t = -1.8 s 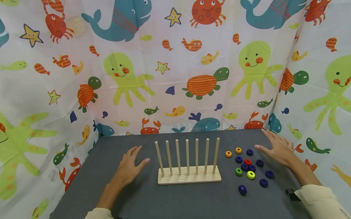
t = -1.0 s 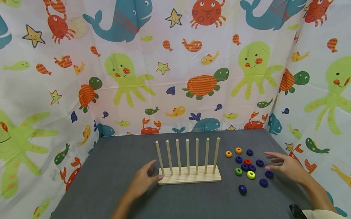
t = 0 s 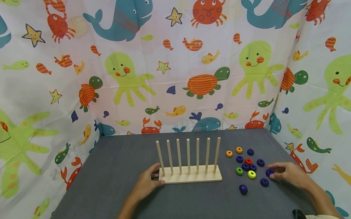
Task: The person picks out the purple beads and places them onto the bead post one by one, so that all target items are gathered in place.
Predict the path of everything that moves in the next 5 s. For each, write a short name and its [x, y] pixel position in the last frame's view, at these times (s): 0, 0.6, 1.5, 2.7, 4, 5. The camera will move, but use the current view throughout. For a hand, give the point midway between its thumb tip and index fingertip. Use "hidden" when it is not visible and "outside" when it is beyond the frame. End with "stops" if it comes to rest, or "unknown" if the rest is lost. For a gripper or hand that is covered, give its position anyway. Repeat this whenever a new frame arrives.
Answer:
purple bead: [270, 173] [264, 163] [245, 152] [224, 140] [188, 139] [166, 139]
right hand: [267, 170] [261, 163] [244, 151] [225, 141] [190, 140] [169, 139]

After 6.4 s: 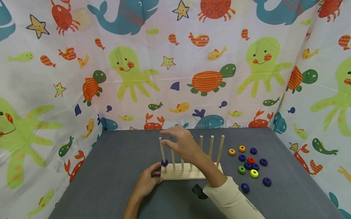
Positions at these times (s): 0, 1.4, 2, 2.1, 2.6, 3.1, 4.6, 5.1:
right hand: [163, 138] [208, 139] [226, 145] [229, 147] [242, 152] [253, 156] [266, 173] [265, 176]

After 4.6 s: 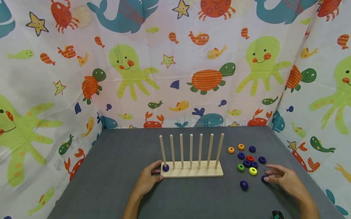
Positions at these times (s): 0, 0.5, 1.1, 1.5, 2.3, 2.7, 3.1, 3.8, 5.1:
purple bead: [265, 179] [265, 179] [264, 172] [257, 163] [247, 150] [243, 144] [238, 138] [228, 134] [192, 136]
right hand: [264, 171] [263, 174] [261, 167] [255, 161] [245, 147] [242, 143] [237, 138] [228, 134] [194, 136]

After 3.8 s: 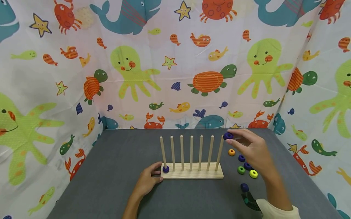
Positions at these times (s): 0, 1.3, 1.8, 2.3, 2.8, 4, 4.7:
purple bead: [228, 136] [193, 137] [181, 137] [172, 138] [165, 138] [161, 139] [165, 166]
right hand: [228, 136] [194, 138] [182, 138] [174, 137] [167, 137] [164, 138] [173, 136]

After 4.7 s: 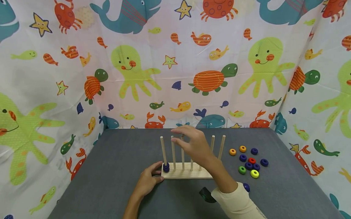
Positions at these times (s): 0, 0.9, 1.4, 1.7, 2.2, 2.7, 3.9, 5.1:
purple bead: [246, 187] [246, 187] [246, 187] [246, 187] [246, 187] [246, 187] [245, 189] [240, 167]
right hand: [173, 136] [206, 147] [219, 154] [226, 158] [235, 165] [243, 175] [243, 184] [238, 164]

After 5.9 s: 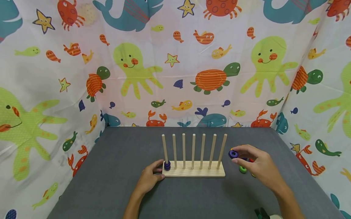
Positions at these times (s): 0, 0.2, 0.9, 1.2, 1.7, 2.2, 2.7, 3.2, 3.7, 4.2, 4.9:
purple bead: [233, 154] [230, 152] [211, 144] [204, 143] [191, 139] [180, 137] [173, 136] [166, 135] [164, 134] [166, 161] [166, 161]
right hand: [233, 154] [229, 151] [212, 145] [205, 143] [192, 140] [182, 138] [175, 137] [168, 135] [166, 134] [166, 134] [188, 130]

